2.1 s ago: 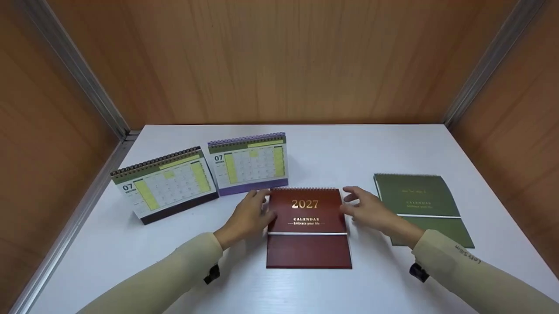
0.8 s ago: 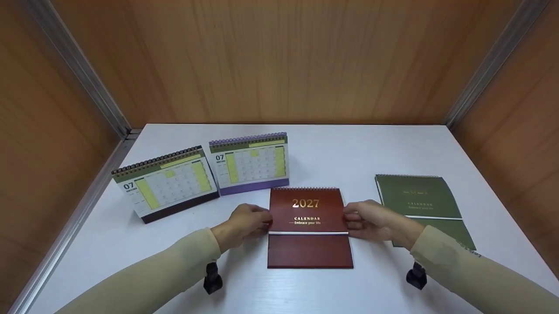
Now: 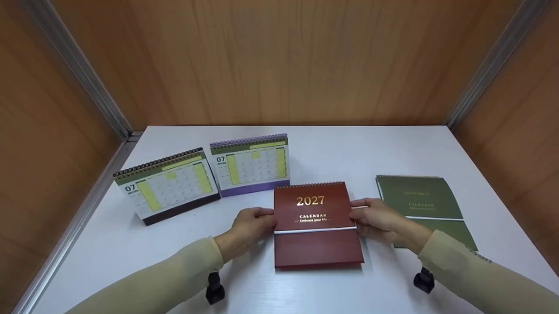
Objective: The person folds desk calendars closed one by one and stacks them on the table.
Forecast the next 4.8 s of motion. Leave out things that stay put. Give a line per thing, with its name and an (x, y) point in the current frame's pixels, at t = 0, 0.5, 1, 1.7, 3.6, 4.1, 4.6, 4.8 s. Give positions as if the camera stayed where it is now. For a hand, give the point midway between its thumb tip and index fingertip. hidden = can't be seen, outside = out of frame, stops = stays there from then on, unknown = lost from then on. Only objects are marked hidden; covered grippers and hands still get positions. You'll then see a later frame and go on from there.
dark red desk calendar: (315, 223) (334, 216) (356, 209) (392, 203) (428, 209) stops
left hand: (273, 217) (290, 209) (313, 203) (350, 198) (388, 205) stops
right hand: (346, 210) (366, 205) (388, 198) (422, 192) unknown

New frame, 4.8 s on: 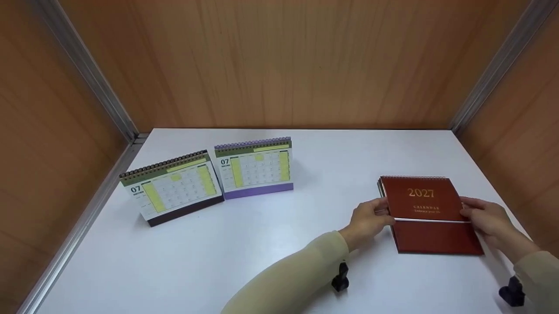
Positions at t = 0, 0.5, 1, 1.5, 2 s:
left hand: (392, 209) (392, 214) (393, 217) (337, 191) (260, 151)
right hand: (457, 204) (454, 205) (458, 199) (439, 170) (386, 157)

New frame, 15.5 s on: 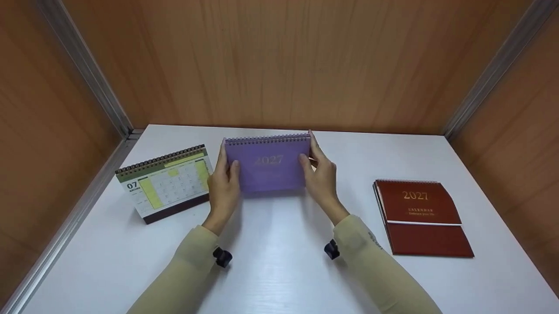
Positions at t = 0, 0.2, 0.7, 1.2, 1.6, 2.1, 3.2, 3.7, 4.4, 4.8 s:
purple desk calendar: (269, 164) (271, 163) (276, 171) (290, 186) (303, 193) (306, 199) (309, 204) (309, 204) (308, 208) (309, 210)
left hand: (225, 151) (226, 151) (233, 152) (247, 159) (260, 164) (265, 168) (270, 178) (270, 179) (270, 183) (271, 186)
right hand: (303, 142) (304, 142) (310, 147) (323, 157) (336, 165) (339, 170) (339, 176) (337, 179) (334, 186) (333, 188)

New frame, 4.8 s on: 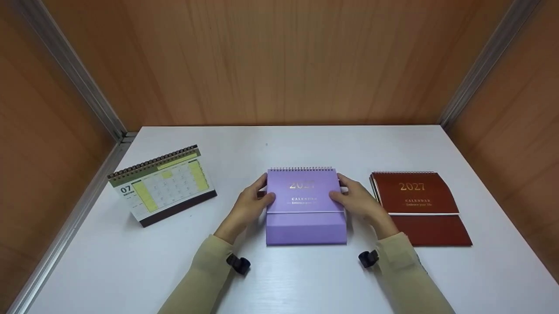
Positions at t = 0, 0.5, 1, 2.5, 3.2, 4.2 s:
left hand: (266, 183) (266, 186) (267, 187) (268, 189) (267, 183) (281, 180)
right hand: (329, 183) (328, 185) (327, 187) (328, 188) (328, 179) (311, 182)

